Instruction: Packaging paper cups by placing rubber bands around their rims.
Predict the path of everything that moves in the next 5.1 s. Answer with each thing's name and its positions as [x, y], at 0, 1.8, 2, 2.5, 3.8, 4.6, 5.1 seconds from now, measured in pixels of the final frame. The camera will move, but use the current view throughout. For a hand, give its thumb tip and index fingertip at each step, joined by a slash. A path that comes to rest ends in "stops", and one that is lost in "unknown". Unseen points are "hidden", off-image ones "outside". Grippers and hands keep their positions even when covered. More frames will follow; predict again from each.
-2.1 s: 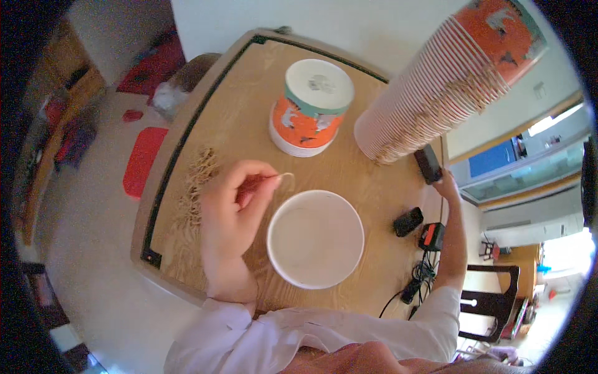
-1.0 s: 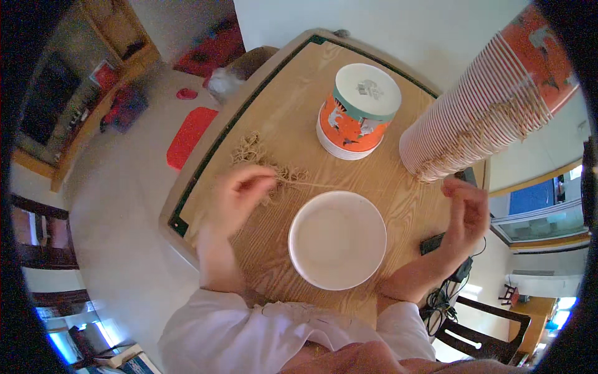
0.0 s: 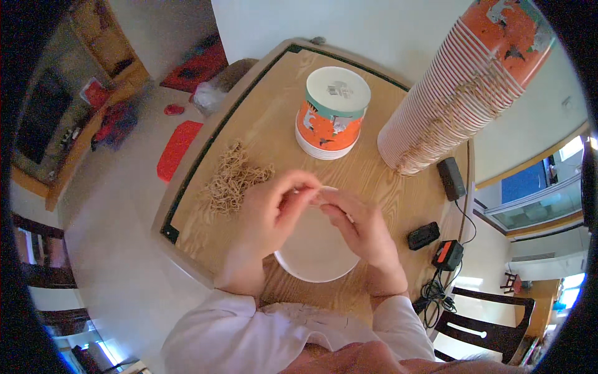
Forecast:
piece of tan twine: [320, 190] [345, 212] [351, 208] [343, 205] [342, 202] [335, 197] [331, 194]
left hand: [309, 193]/[312, 186] [342, 216]/[340, 209] [338, 215]/[335, 210] [338, 212]/[339, 206] [334, 205]/[334, 199] [326, 205]/[325, 198] [325, 204]/[325, 196]
right hand: [324, 218]/[323, 188] [356, 217]/[357, 211] [365, 212]/[365, 202] [357, 209]/[360, 204] [356, 194]/[359, 191] [347, 195]/[345, 192] [336, 199]/[330, 195]

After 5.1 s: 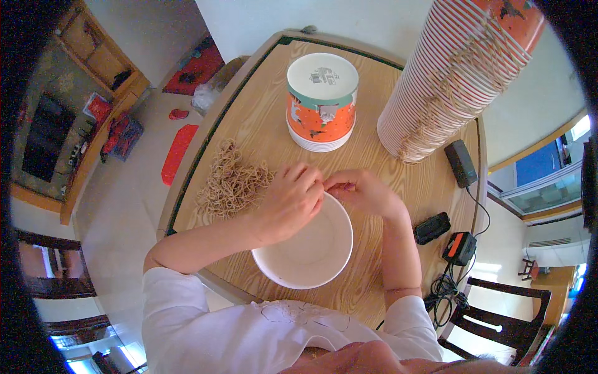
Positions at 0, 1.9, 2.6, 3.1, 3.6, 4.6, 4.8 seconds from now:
orange paper bucket with white interior: [303, 238] [332, 250] [332, 250] [329, 247] [329, 256] [322, 255] [327, 255]
piece of tan twine: [324, 190] [306, 206] [310, 209] [319, 200] [329, 200] [337, 192] [344, 200]
left hand: [318, 201]/[317, 192] [279, 187]/[263, 189] [285, 176]/[281, 188] [316, 210]/[309, 201] [324, 199]/[321, 198] [325, 208]/[329, 204] [337, 207]/[343, 202]
right hand: [331, 194]/[324, 191] [343, 199]/[347, 195] [344, 198]/[349, 194] [350, 198]/[353, 194] [339, 196]/[339, 193] [346, 186]/[346, 181] [351, 187]/[350, 181]

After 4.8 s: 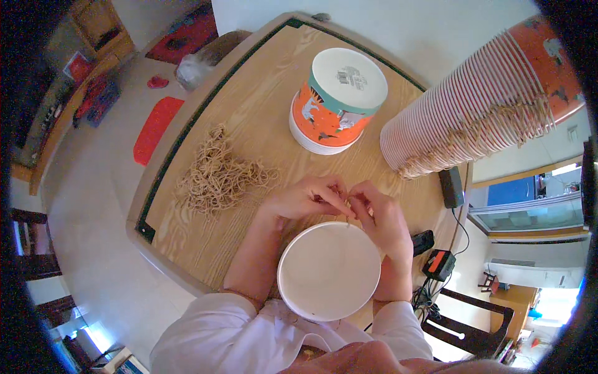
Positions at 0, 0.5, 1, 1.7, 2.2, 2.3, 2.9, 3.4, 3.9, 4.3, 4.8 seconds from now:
piece of tan twine: [348, 213] [344, 205] [346, 204] [343, 209] [341, 206] [343, 205] [347, 201] [341, 203] [331, 203] [336, 211] [331, 212]
left hand: [339, 220]/[346, 216] [329, 213]/[324, 215] [329, 215]/[335, 216] [339, 210]/[340, 210] [332, 197]/[341, 198] [337, 201]/[343, 200] [340, 206]/[343, 201] [338, 205]/[339, 199] [332, 196]/[332, 193] [332, 213]/[338, 202] [329, 207]/[330, 200]
right hand: [356, 201]/[356, 195] [358, 197]/[358, 196] [359, 195]/[358, 193] [356, 208]/[357, 202] [354, 209]/[356, 202] [353, 208]/[356, 201] [354, 204]/[355, 194] [348, 206]/[349, 196] [350, 213]/[339, 212] [352, 210]/[343, 211] [349, 208]/[337, 213]

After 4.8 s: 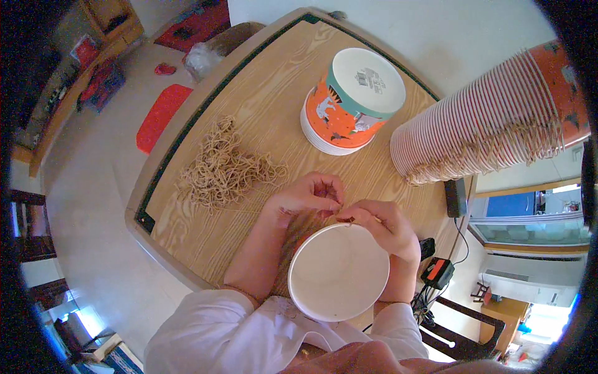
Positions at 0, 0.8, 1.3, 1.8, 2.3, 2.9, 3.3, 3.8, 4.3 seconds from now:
orange paper bucket with white interior: [338, 272] [339, 272] [340, 271] [339, 272] [340, 270] [337, 280] [335, 283] [335, 283] [334, 288]
piece of tan twine: [339, 214] [348, 207] [347, 208] [347, 206] [346, 201] [352, 232] [349, 235] stops
left hand: [337, 209]/[338, 202] [337, 197]/[339, 192] [339, 193]/[339, 189] [336, 200]/[339, 195] [341, 194]/[339, 193] stops
right hand: [358, 212]/[345, 216] [360, 207]/[350, 208] [360, 206]/[351, 207] [364, 200]/[356, 199] [356, 199]/[346, 200] [360, 227]/[352, 226] [360, 230]/[352, 229] [356, 226]/[350, 222] [360, 233]/[354, 227]

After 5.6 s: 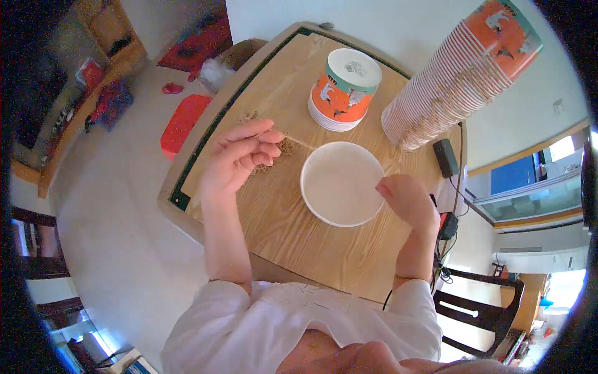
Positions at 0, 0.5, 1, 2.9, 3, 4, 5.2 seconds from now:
orange paper bucket with white interior: [342, 184] [313, 222] [310, 220] [316, 229] [316, 229] [300, 237] [293, 232]
piece of tan twine: [304, 146] [320, 219] [320, 201] [321, 203] [321, 202] [312, 206] [285, 247]
left hand: [249, 137]/[266, 124] [303, 192]/[323, 178] [311, 204]/[320, 154] [327, 188]/[324, 188] [327, 188]/[324, 188] [317, 197]/[316, 195] [310, 204]/[307, 201]
right hand: [379, 189]/[380, 186] [353, 226]/[353, 216] [352, 213]/[355, 203] [342, 192]/[342, 193] [342, 193]/[342, 193] [333, 200]/[333, 194] [331, 193]/[327, 189]

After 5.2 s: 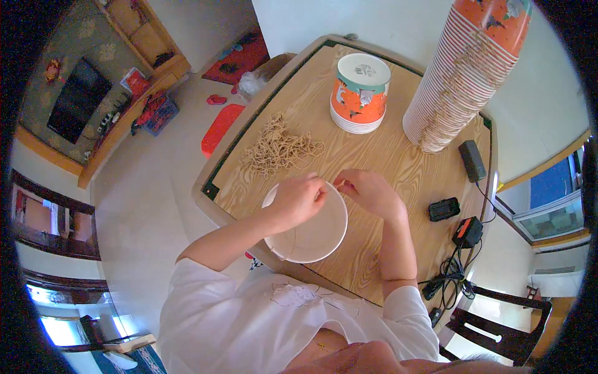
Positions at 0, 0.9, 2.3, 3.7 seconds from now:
orange paper bucket with white interior: [305, 223] [305, 223] [357, 211] [356, 215]
piece of tan twine: [295, 236] [295, 235] [364, 170] [362, 175]
left hand: [322, 197]/[319, 193] [323, 195]/[321, 193] [364, 164]/[367, 168] [356, 172]/[356, 168]
right hand: [343, 187]/[340, 184] [342, 190]/[336, 183] [374, 163]/[370, 155] [372, 166]/[371, 161]

